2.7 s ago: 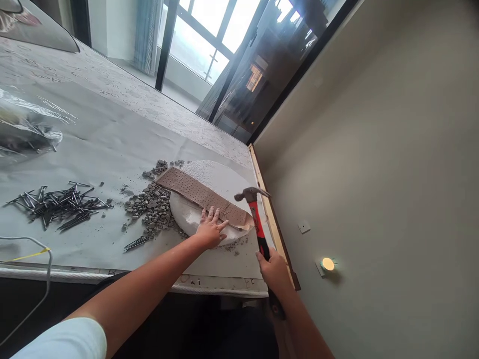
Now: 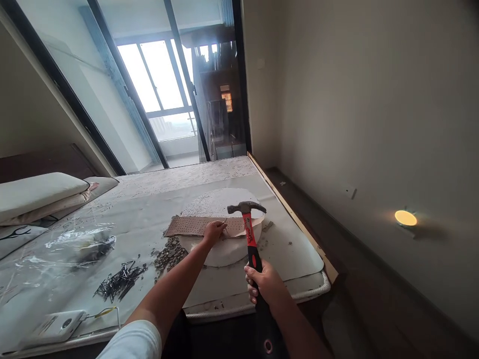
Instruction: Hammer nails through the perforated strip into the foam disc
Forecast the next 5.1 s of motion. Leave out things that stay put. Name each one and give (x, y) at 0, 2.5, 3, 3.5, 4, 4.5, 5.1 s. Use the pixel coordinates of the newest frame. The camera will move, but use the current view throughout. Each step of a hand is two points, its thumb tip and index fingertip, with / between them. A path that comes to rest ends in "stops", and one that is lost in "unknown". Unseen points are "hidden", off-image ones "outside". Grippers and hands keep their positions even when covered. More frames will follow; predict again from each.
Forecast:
red and black claw hammer: (254, 260) (254, 229) (249, 244) (252, 230) (251, 237) (251, 233) (249, 232)
left hand: (227, 224)/(224, 231) (228, 231)/(231, 237) (228, 230)/(229, 237) (227, 231)/(230, 237) (227, 231)/(229, 238) (228, 231)/(229, 236) (227, 238)/(223, 232)
right hand: (241, 265)/(250, 267) (257, 246)/(257, 247) (257, 250)/(257, 254) (255, 246)/(255, 247) stops

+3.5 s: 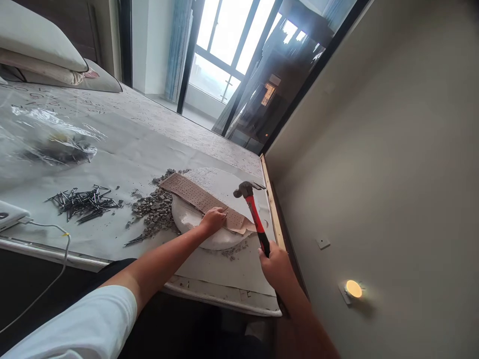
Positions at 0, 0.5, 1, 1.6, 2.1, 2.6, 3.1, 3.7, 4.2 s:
red and black claw hammer: (262, 237) (256, 243) (259, 239) (258, 237) (249, 245) (259, 235) (259, 225) (256, 232) (263, 228)
left hand: (225, 219)/(223, 226) (223, 219)/(221, 226) (224, 219)/(222, 224) (221, 225)/(219, 218) (220, 223)/(218, 220) (219, 221)/(219, 215) (218, 220)/(218, 216) stops
right hand: (259, 253)/(257, 254) (259, 255)/(257, 257) (259, 254)/(258, 256) (258, 253)/(256, 255) (255, 255)/(253, 257) (258, 249)/(256, 249) (259, 240)/(257, 241) (260, 242)/(260, 245) (264, 237)/(265, 238)

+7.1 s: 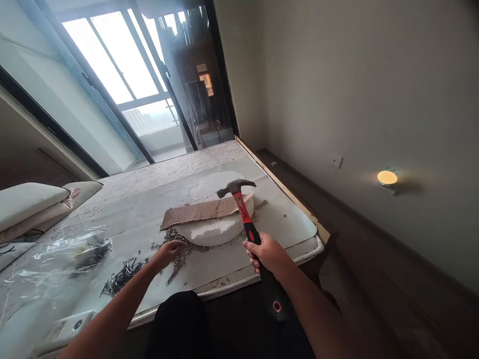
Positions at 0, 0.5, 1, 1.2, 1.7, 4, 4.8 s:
red and black claw hammer: (253, 236) (252, 229) (250, 229) (250, 230) (250, 229) (244, 214) (237, 200)
dark metal nail: (182, 246) (218, 204) (222, 206) (223, 207) (221, 207) (226, 208) (222, 212)
left hand: (185, 247)/(185, 248) (221, 203)/(215, 212) (223, 204)/(219, 212) (224, 205)/(220, 213) (223, 205)/(220, 212) (225, 210)/(227, 216) (221, 219)/(218, 215)
right hand: (240, 244)/(250, 243) (243, 239)/(251, 238) (243, 239)/(250, 238) (242, 240)/(249, 239) (243, 240)/(250, 238) (248, 225)/(248, 226) (237, 212)/(241, 211)

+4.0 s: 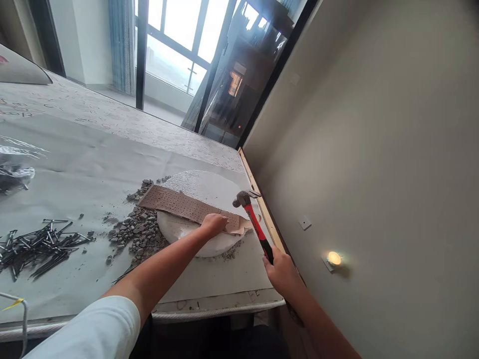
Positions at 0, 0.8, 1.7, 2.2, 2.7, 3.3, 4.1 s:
red and black claw hammer: (264, 244) (275, 231) (267, 229) (263, 229) (268, 244) stops
left hand: (227, 223)/(224, 229) (221, 230)/(217, 223) (218, 230)/(216, 215) (216, 230)/(213, 205) (230, 224)/(227, 221) (228, 223)/(230, 225) (229, 223)/(227, 230)
right hand: (266, 259)/(263, 258) (274, 244)/(272, 243) (268, 243)/(266, 244) (266, 243)/(264, 244) (268, 256)/(266, 257) stops

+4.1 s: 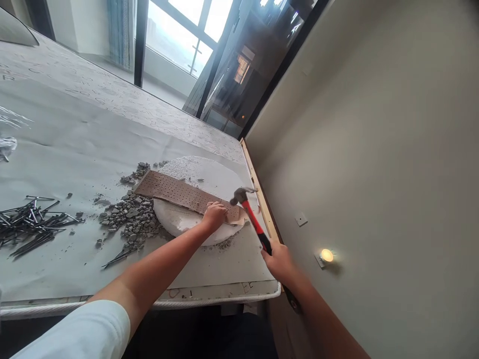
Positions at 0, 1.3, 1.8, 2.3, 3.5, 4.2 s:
red and black claw hammer: (263, 238) (256, 245) (249, 261) (274, 268) (274, 250) (258, 251)
dark metal nail: hidden hidden hidden (122, 248) (232, 210) (230, 208)
left hand: (227, 213)/(224, 220) (216, 199)/(216, 200) (115, 254)/(115, 256) (112, 256)/(113, 259) (234, 207)/(225, 213) (232, 210)/(226, 217)
right hand: (265, 250)/(263, 250) (257, 258)/(256, 260) (241, 273)/(243, 268) (267, 277)/(266, 272) (269, 260)/(266, 263) (251, 259)/(254, 264)

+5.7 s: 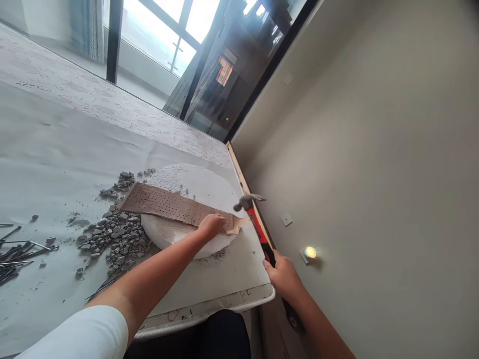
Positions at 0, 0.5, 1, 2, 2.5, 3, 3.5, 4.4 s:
red and black claw hammer: (266, 248) (256, 252) (267, 240) (250, 252) (259, 244) (260, 243) (268, 249) (263, 246)
left hand: (223, 224)/(222, 229) (221, 226)/(221, 230) (220, 219)/(222, 216) (211, 231)/(215, 221) (211, 234)/(218, 225) (213, 233)/(220, 224) (226, 219)/(222, 225) (226, 221)/(221, 226)

